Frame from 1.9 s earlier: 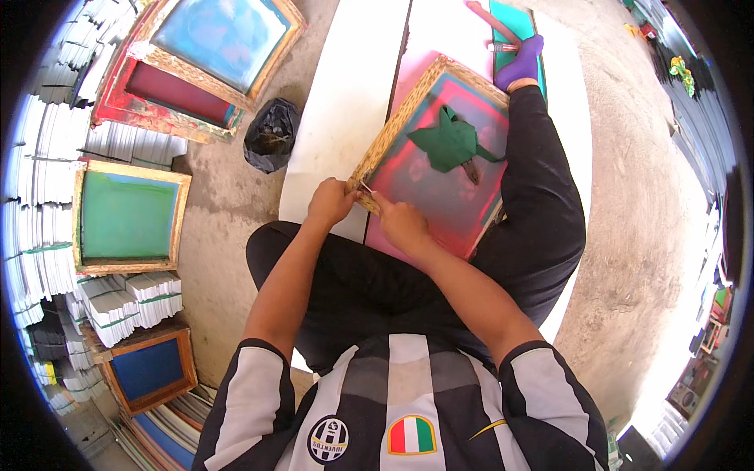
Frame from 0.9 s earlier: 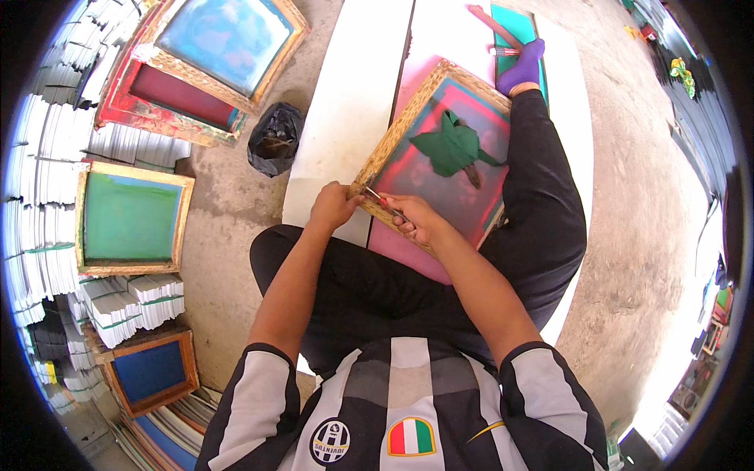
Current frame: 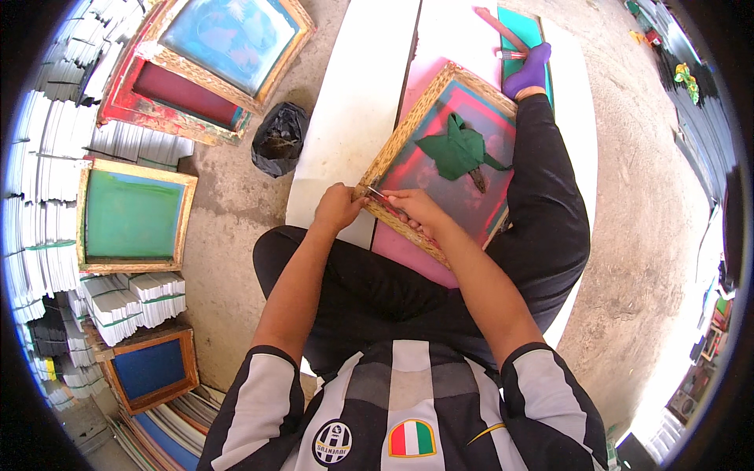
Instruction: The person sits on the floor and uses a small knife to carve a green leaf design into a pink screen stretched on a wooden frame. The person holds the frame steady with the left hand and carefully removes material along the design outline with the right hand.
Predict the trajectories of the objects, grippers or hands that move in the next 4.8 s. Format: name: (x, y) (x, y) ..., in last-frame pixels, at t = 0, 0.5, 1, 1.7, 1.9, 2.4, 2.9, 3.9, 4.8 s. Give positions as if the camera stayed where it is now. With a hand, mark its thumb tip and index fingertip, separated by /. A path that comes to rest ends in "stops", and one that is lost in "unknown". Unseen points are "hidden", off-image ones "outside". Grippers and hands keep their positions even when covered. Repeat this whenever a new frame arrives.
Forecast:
right hand: (391, 196)/(384, 194) (391, 203)/(389, 194) (383, 209)/(388, 198) (392, 199)/(389, 190) (390, 203)/(389, 188) (397, 201)/(394, 189) (394, 206)/(392, 193) stops

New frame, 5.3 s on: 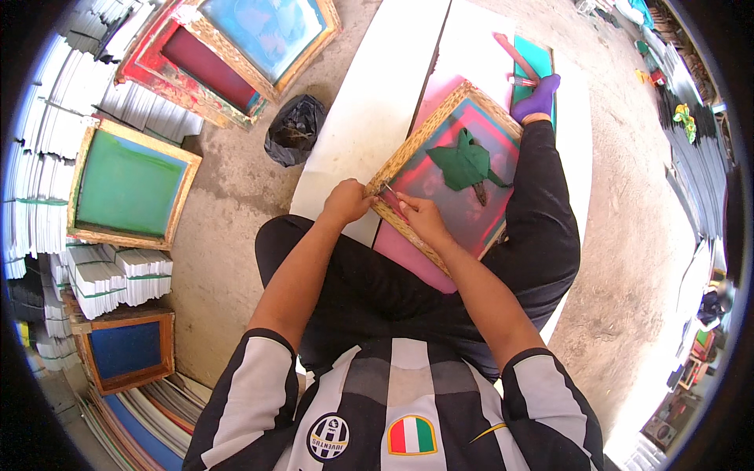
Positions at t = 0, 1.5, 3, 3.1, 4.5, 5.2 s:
right hand: (400, 203)/(397, 193) (393, 217)/(390, 204) (398, 215)/(395, 203) (398, 214)/(394, 202) (401, 218)/(402, 207) (403, 214)/(402, 204)

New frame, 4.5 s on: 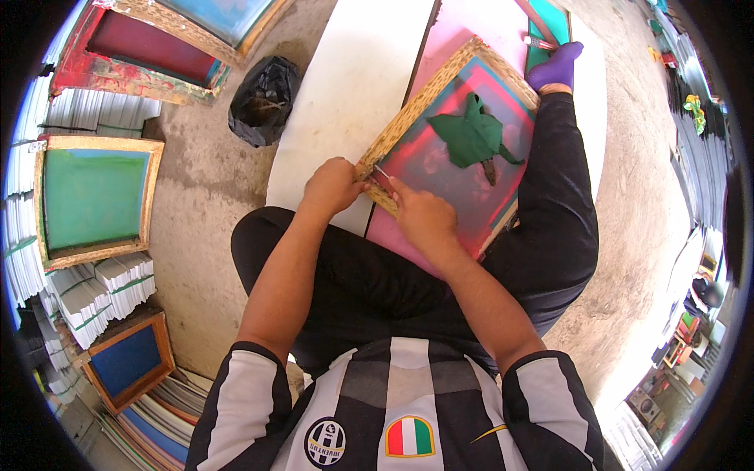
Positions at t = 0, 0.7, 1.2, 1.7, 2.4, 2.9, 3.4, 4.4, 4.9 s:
small red-handled knife tool: (388, 177) (392, 173) (390, 175) (388, 172) (395, 163) (393, 161) (398, 160) (389, 161) (391, 153)
right hand: (397, 199)/(397, 184) (399, 193)/(397, 180) (394, 193)/(394, 179) (394, 190)/(393, 175) (402, 180)/(400, 165) (398, 182)/(397, 169) (405, 176)/(398, 158) (398, 171)/(392, 157) (397, 161)/(390, 151)

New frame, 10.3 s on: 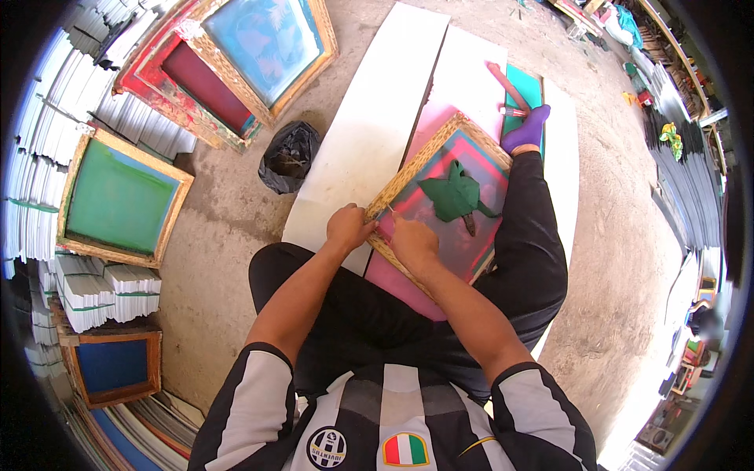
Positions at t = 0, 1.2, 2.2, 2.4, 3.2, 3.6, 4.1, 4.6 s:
right hand: (396, 227)/(395, 214) (405, 228)/(402, 218) (405, 223)/(403, 213) (406, 225)/(403, 214) (404, 223)/(400, 212) (407, 217)/(403, 207) (406, 217)/(403, 206) (401, 218)/(398, 208)

